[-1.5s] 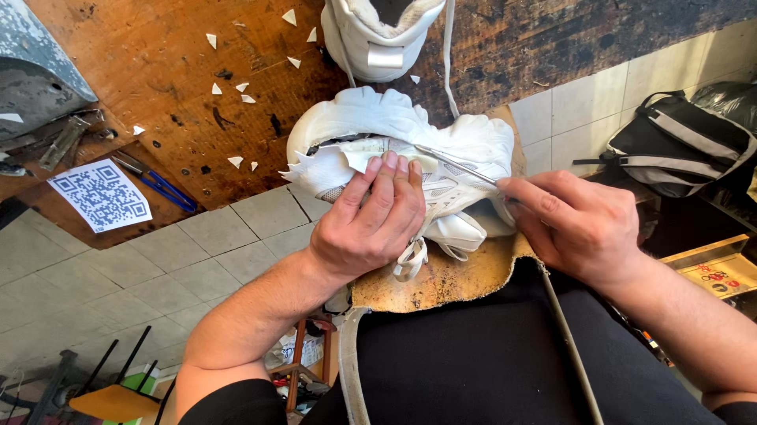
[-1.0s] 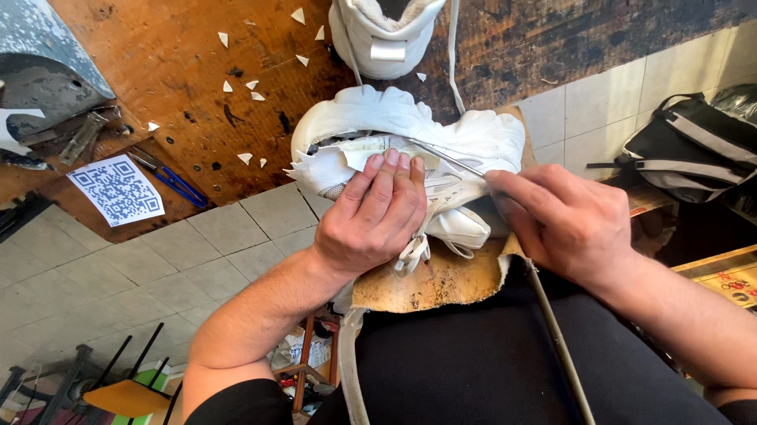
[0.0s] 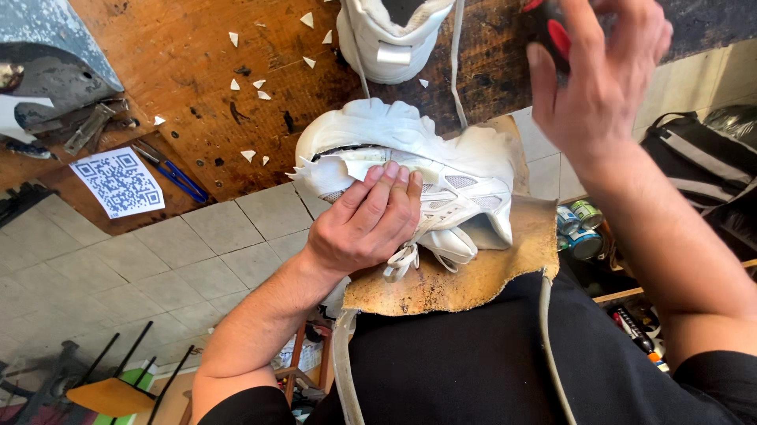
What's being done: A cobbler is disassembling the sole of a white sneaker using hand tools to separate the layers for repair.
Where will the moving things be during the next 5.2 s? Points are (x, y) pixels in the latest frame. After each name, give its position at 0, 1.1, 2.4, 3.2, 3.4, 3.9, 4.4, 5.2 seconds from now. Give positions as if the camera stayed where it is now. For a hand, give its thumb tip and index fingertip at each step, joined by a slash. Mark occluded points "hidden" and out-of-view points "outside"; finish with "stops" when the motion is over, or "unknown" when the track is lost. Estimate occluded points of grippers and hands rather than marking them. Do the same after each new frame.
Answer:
white sneaker with loose sole: (408, 175) (374, 210) (359, 235) (374, 245) (381, 246) (388, 236) stops
red and black screwdriver: (554, 29) (526, 36) stops
left hand: (415, 187)/(418, 176) (341, 201)/(347, 187) (337, 257)/(340, 252) (383, 296)/(383, 295) (389, 299)/(387, 297) (361, 280)/(350, 277) (384, 259)/(346, 237) (393, 297)/(370, 299)
right hand: (539, 48)/outside (387, 186)/(385, 131) (409, 206)/(372, 151) (425, 199)/(389, 161) (432, 206)/(390, 157) (402, 223)/(377, 154) (371, 226)/(358, 153) (402, 207)/(408, 167)

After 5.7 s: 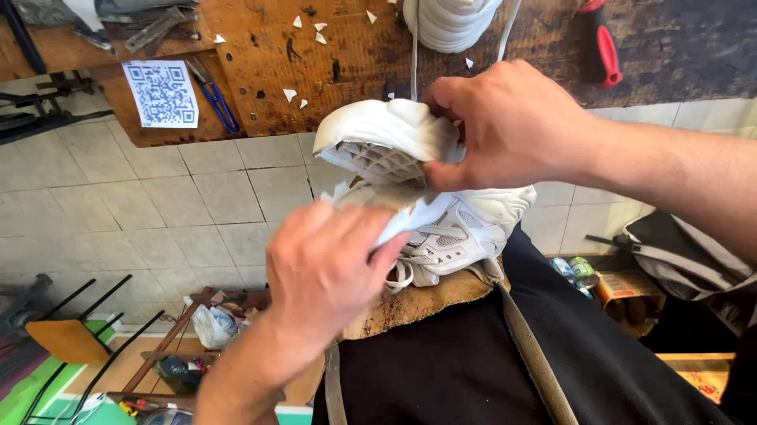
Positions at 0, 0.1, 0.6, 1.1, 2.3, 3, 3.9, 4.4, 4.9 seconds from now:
white sneaker with loose sole: (420, 189) (416, 189) (393, 161) (369, 131) (370, 170) (393, 143) (409, 114) (411, 46) (380, 86)
left hand: (411, 228)/(388, 219) (400, 222)/(374, 161) (279, 186)/(308, 151) (298, 152)/(302, 132) (319, 209)/(339, 107) (253, 206)/(290, 77) (263, 146)/(252, 18) unknown
right hand: (430, 172)/(443, 120) (426, 167)/(441, 121) (420, 130)/(404, 92) (388, 108)/(362, 51) (415, 259)/(374, 218) (454, 277)/(433, 213) (453, 206)/(461, 149) (402, 116)/(414, 19) (407, 173)/(410, 97)

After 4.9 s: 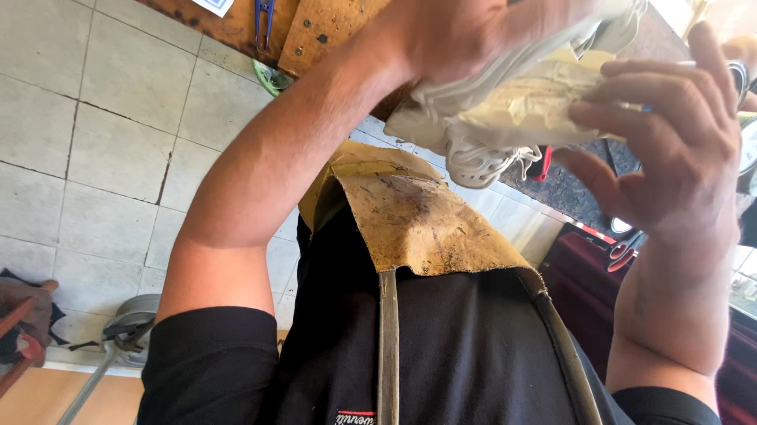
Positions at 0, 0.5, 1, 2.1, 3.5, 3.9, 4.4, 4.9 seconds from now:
white sneaker with loose sole: (509, 94) (512, 145) (501, 171) (510, 67) (417, 79) stops
slim steel tool: hidden hidden hidden hidden hidden outside outside (356, 77)
left hand: outside/(541, 47) (538, 134)/(580, 57) (485, 231)/(512, 141) (475, 189)/(432, 88) outside outside outside outside
right hand: (550, 156)/(577, 109) (533, 208)/(532, 187) (531, 247)/(520, 215) (546, 243)/(574, 191) (345, 190)/(336, 163) (307, 181)/(300, 156) (293, 168)/(283, 144) (290, 126)/(289, 85)

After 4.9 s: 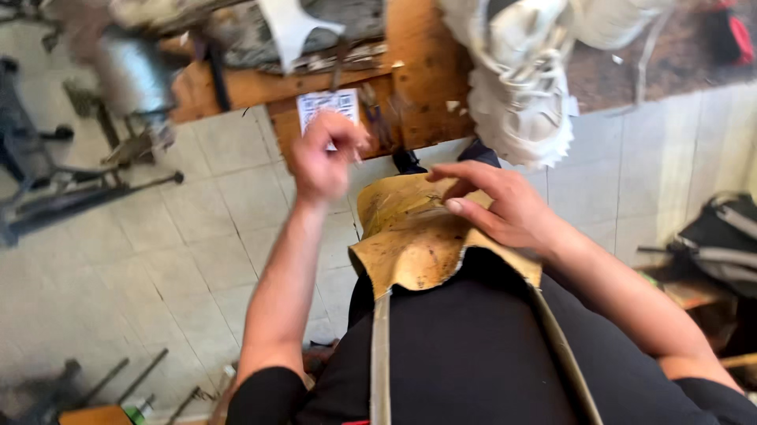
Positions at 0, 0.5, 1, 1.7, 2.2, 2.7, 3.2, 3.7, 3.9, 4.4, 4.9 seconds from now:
white sneaker with loose sole: (520, 77) (520, 77) (492, 67) outside (578, 57) (583, 90) (610, 91) (624, 88) (625, 83) (624, 91) (628, 86)
slim steel tool: (466, 116) (597, 179) hidden hidden hidden (638, 216) outside (697, 164) (691, 155) (648, 167) (634, 171)
left hand: (363, 130)/(361, 143) (543, 93)/(502, 9) (530, 198)/(554, 118) (568, 82)/outside (636, 131)/(639, 37) (601, 109)/(671, 58) (661, 114)/(686, 74) (679, 101)/(684, 86) (684, 104)/(680, 84) (676, 89)/(647, 93) (660, 88)/(682, 70)
right hand: (448, 201)/(431, 173) (583, 188)/(568, 184) (504, 156)/(555, 116) (539, 71)/(625, 25) (559, 159)/(680, 95) (542, 215)/(662, 159) outside/(750, 167) (697, 181)/(705, 168) (685, 169)/(700, 162) (658, 175)/(666, 167) (641, 162)/(648, 154)

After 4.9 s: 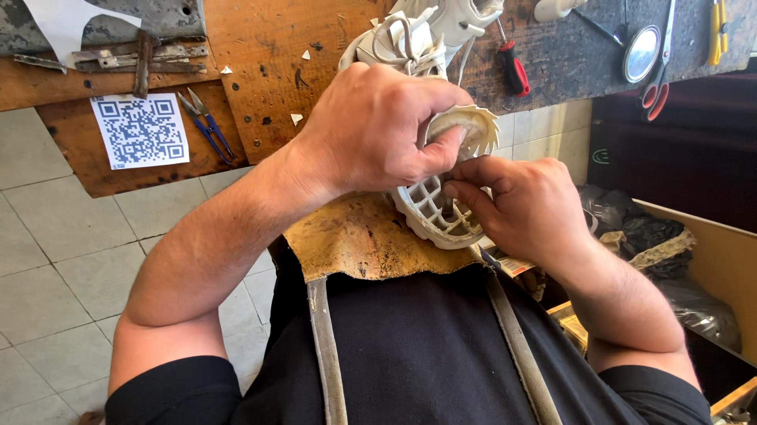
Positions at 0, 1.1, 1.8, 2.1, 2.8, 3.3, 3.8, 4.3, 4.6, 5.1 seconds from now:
white sneaker with loose sole: (432, 124) (443, 116) (443, 103) (457, 87) (451, 90) (386, 136) (372, 150) (372, 137) (411, 97) (433, 82)
slim steel tool: (448, 195) (447, 156) (461, 141) (487, 113) (477, 117) (409, 204) (399, 216) (396, 196) (437, 137) (458, 125)
left hand: (448, 132)/(465, 116) (453, 78)/(448, 52) (393, 111)/(372, 11) (391, 135)/(384, 116) (383, 123)/(382, 114) (387, 223)/(351, 187) (385, 227)/(355, 215) (399, 258)/(367, 203) (420, 232)/(387, 164) (407, 241)/(395, 152)
right hand: (451, 188)/(457, 180) (478, 243)/(507, 149) (491, 216)/(517, 132) (520, 195)/(537, 108) (508, 196)/(529, 112) (450, 245)/(467, 178) (469, 207)/(457, 188) (461, 204)/(461, 158) (506, 173)/(501, 103) (476, 205)/(514, 109)

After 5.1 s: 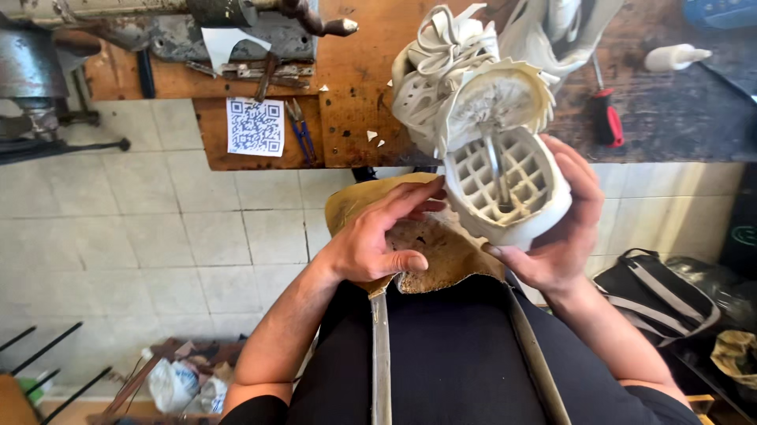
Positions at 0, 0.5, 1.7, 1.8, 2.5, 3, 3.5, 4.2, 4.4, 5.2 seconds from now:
white sneaker with loose sole: (485, 124) (453, 121) (421, 87) (421, 85) (420, 71) (427, 66) (422, 94) stops
slim steel tool: (496, 169) (440, 175) hidden hidden hidden hidden hidden hidden hidden hidden
rusty flat metal bar: (265, 78) (265, 78) (265, 78) (265, 78) (265, 78) (265, 78) (265, 78) (265, 78) (255, 95) hidden
left hand: (424, 265)/(439, 181) (390, 257)/(384, 159) (396, 126)/(390, 98) (398, 130)/(391, 100) (400, 100)/(404, 97) (395, 109)/(397, 88) (191, 128)/(186, 117) (259, 78)/(245, 72) (235, 73)/(222, 69) (289, 62)/(277, 64)
right hand: (498, 248)/(556, 162) (452, 249)/(481, 206) (415, 145)/(419, 134) (418, 139)/(417, 129) (438, 137)/(424, 143) (440, 153)/(437, 147) (461, 200)/(476, 194) (391, 242)/(391, 233) (389, 239)/(387, 230) (375, 231)/(370, 222)

